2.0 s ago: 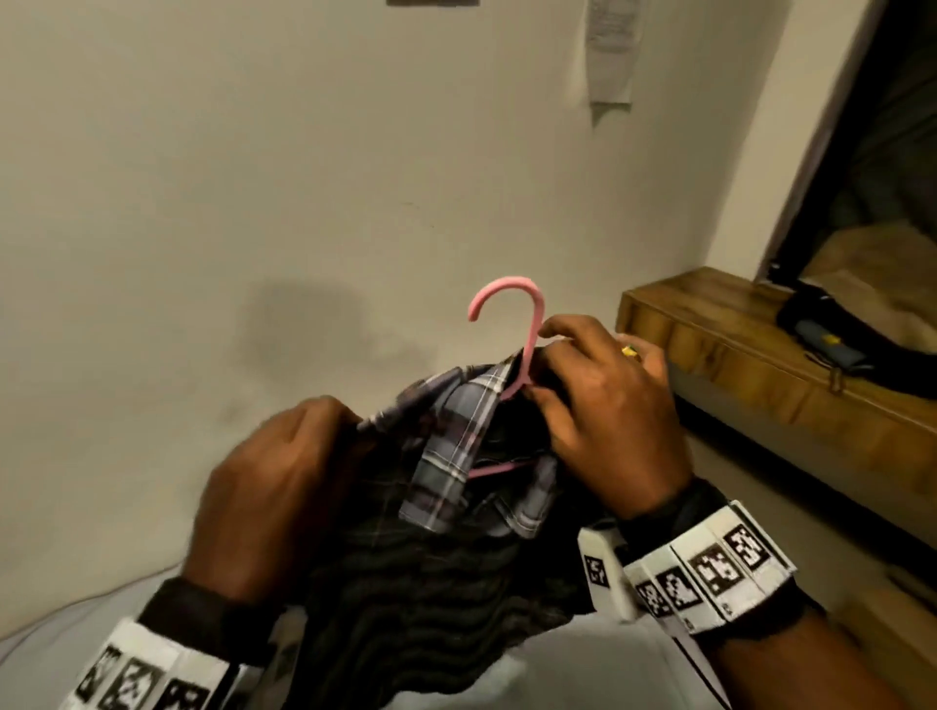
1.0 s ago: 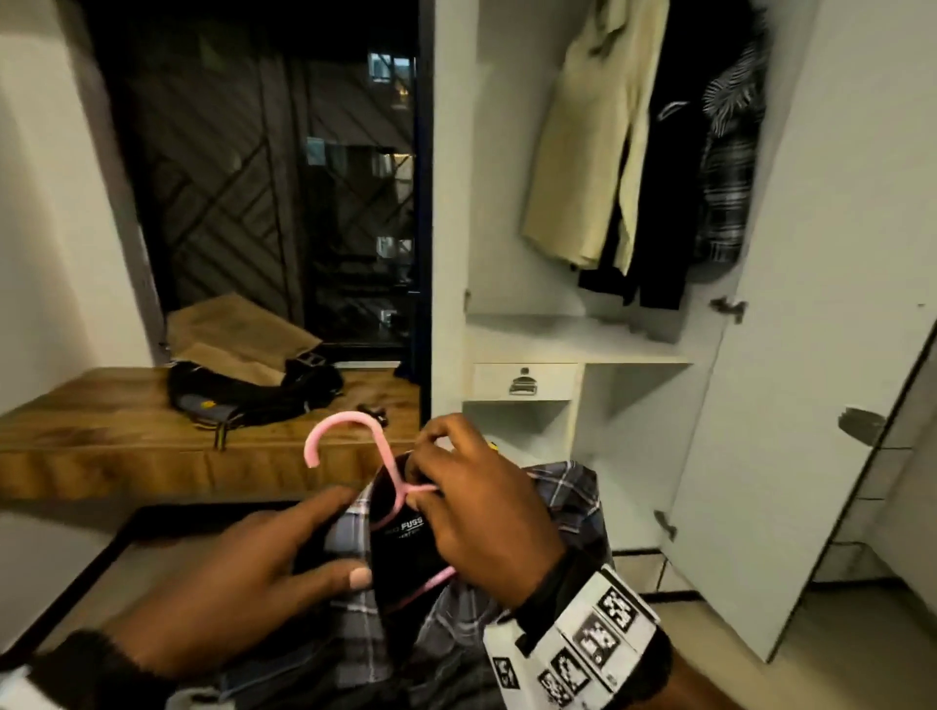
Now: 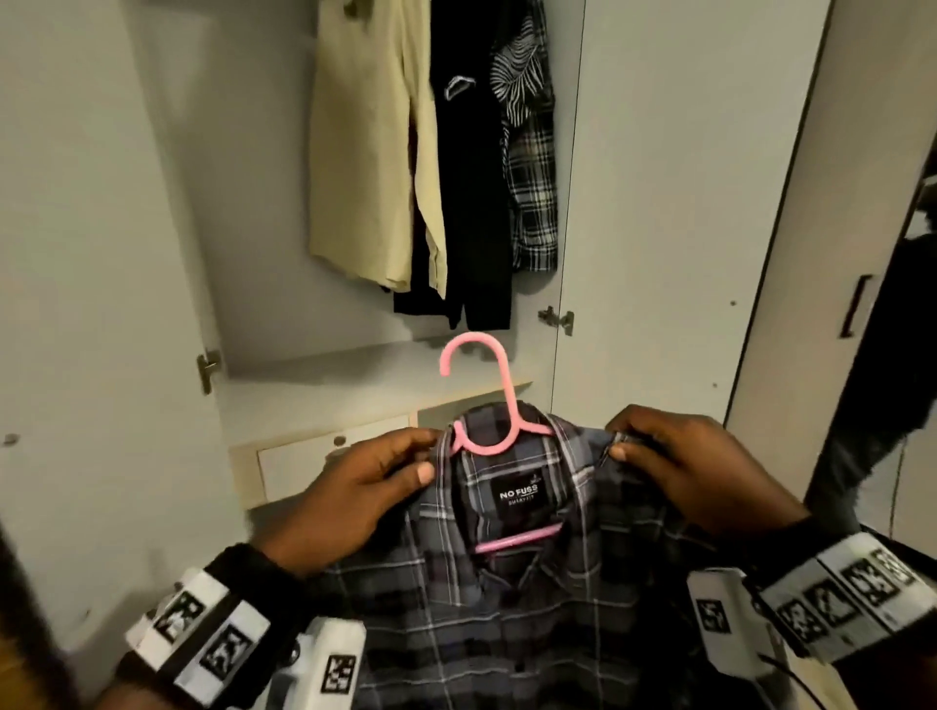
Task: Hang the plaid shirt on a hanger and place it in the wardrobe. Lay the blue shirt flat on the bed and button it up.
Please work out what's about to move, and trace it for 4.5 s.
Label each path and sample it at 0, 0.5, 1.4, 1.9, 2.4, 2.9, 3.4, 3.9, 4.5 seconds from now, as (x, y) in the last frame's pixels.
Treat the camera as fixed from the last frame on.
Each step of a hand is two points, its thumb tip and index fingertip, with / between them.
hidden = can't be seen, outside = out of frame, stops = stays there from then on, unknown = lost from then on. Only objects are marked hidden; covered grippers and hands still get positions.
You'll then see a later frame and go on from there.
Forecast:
grey plaid shirt: (505, 615) (485, 207) (323, 94) (320, 92) (336, 118) (367, 143) (367, 143) hidden hidden
pink plastic hanger: (512, 417) (455, 175) outside outside outside hidden hidden hidden hidden
left hand: (428, 462)/(450, 440) (407, 191)/(411, 195) (384, 173)/(383, 119) (373, 159)/(341, 110) (378, 196)/(340, 154) (351, 356)/(312, 349) (339, 692)/(307, 689) unknown
right hand: (609, 445)/(611, 455) (550, 222)/(544, 237) outside outside outside (416, 181)/(422, 157) (362, 542)/(336, 510) unknown

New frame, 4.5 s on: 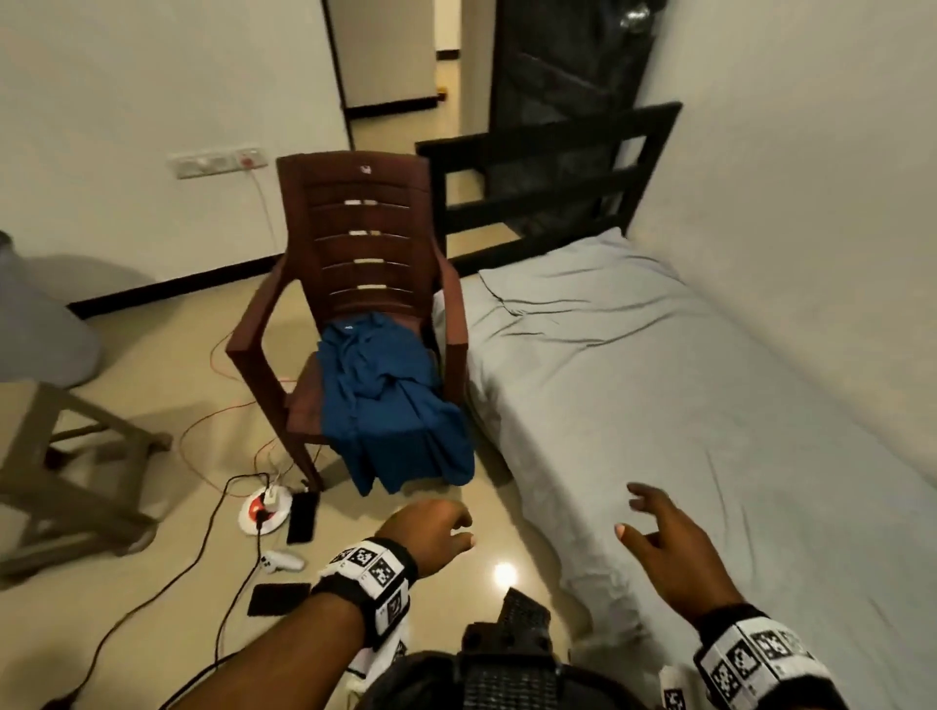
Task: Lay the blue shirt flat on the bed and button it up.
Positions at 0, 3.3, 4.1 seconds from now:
blue button-up shirt: (388, 403) hidden (872, 344)

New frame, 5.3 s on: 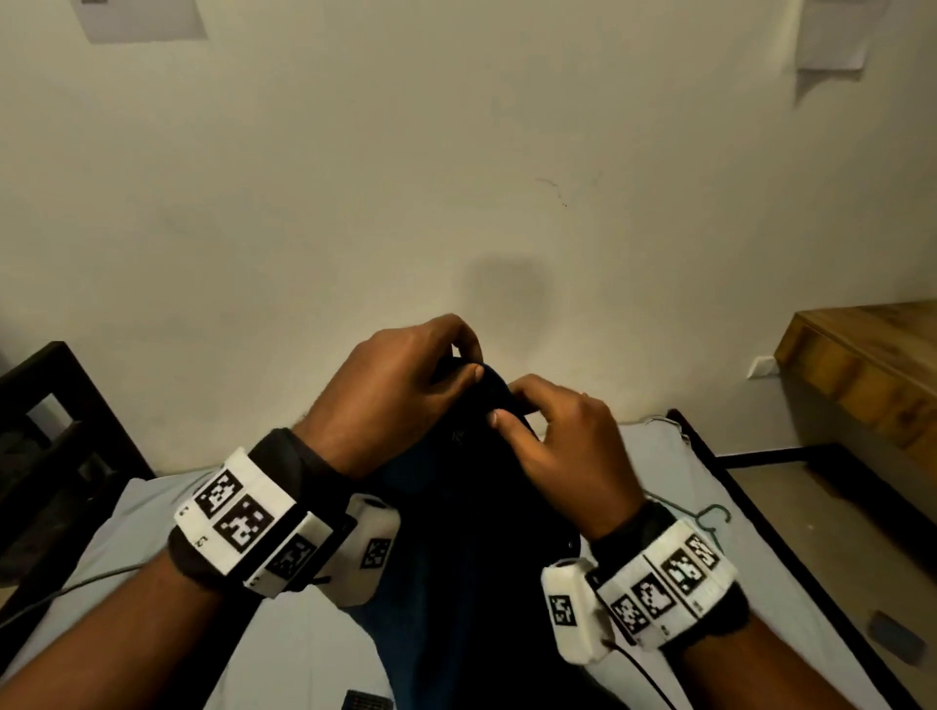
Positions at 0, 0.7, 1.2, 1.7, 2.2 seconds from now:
blue button-up shirt: (461, 556) (447, 529) (414, 540) (416, 546) (456, 560)
left hand: (481, 364)/(480, 363) (338, 378)/(327, 383) (383, 396)/(396, 394) (360, 470)/(364, 439) (364, 417)/(369, 438)
right hand: (493, 408)/(499, 408) (528, 339)/(529, 343) (454, 428)/(421, 352) (474, 381)/(437, 363) (537, 373)/(501, 377)

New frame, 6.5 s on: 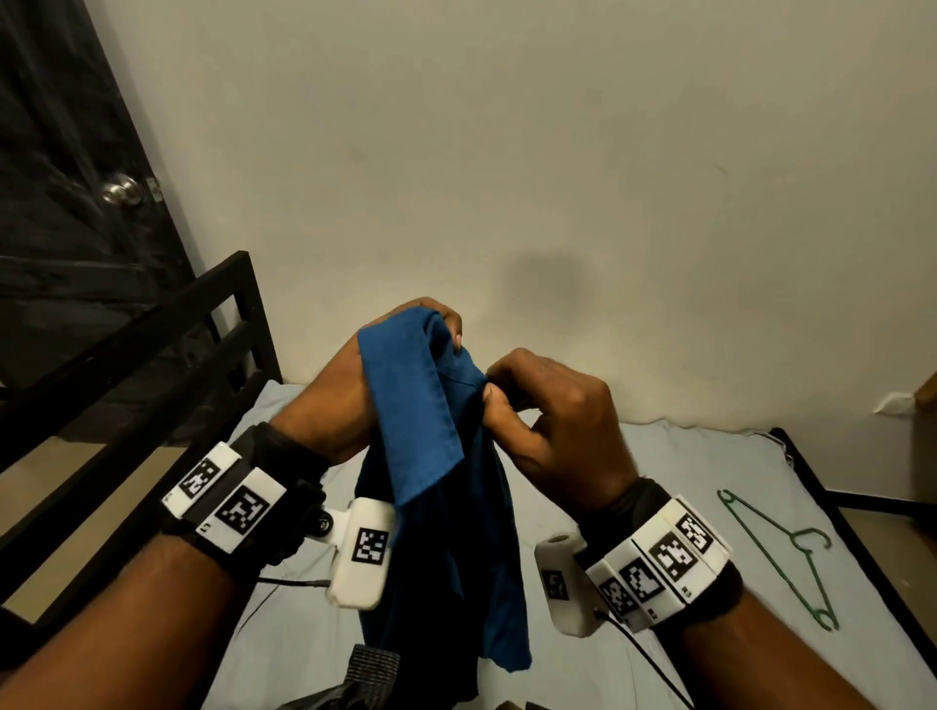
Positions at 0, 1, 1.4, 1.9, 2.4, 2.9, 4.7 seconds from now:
blue button-up shirt: (439, 505) (500, 447) (510, 416) (531, 434) (561, 478) (638, 543) (745, 642)
left hand: (449, 364)/(452, 361) (329, 335)/(328, 319) (341, 296)/(363, 284) (356, 319)/(360, 316) (366, 340)/(386, 338) (410, 341)/(444, 347) (458, 429)/(468, 424)
right hand: (491, 382)/(491, 394) (689, 333)/(678, 322) (706, 312)/(703, 310) (718, 346)/(716, 343) (783, 412)/(769, 406) (904, 496)/(892, 465) outside

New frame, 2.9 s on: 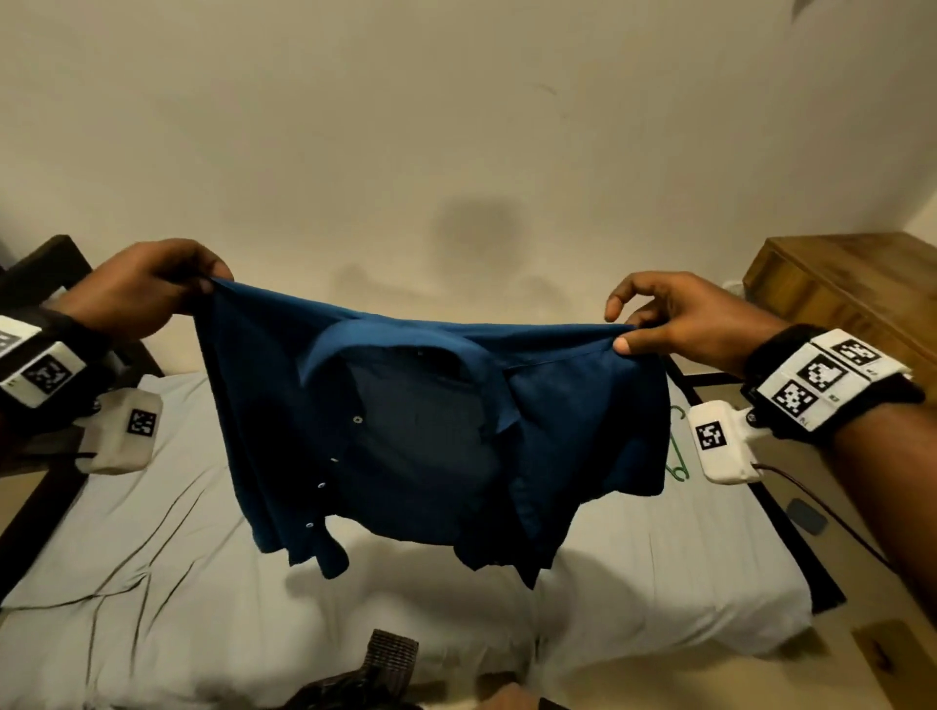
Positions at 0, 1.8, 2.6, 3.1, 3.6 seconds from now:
blue button-up shirt: (432, 432) (506, 485) (497, 491) (527, 593) (478, 641)
left hand: (201, 293)/(231, 292) (244, 365)/(251, 359) (267, 394)/(263, 383) (236, 625)/(219, 613) (196, 567)/(199, 562)
right hand: (617, 346)/(610, 324) (696, 361)/(677, 373) (684, 349)/(664, 350) (690, 520)/(686, 536) (659, 518)/(647, 529)

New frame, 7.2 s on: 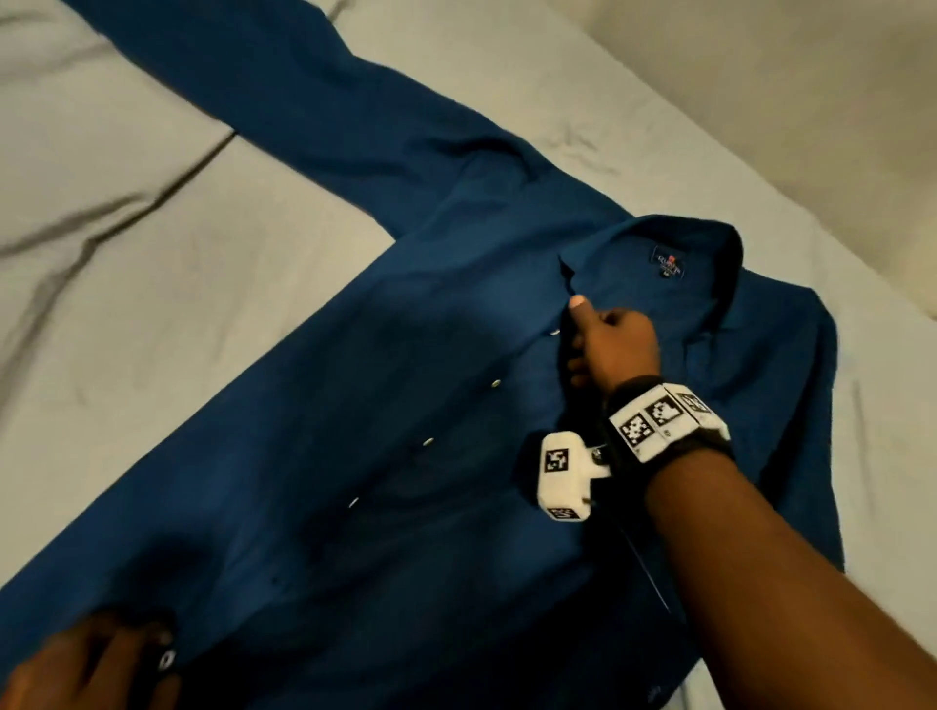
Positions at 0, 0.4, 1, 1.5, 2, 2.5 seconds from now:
blue button-up shirt: (468, 425) (475, 430) (510, 434) (511, 469) (509, 480) (474, 492)
right hand: (566, 293)/(574, 338) (611, 294)/(615, 310) (637, 325)/(674, 320) (414, 686)/outside outside (443, 606)/(456, 617)

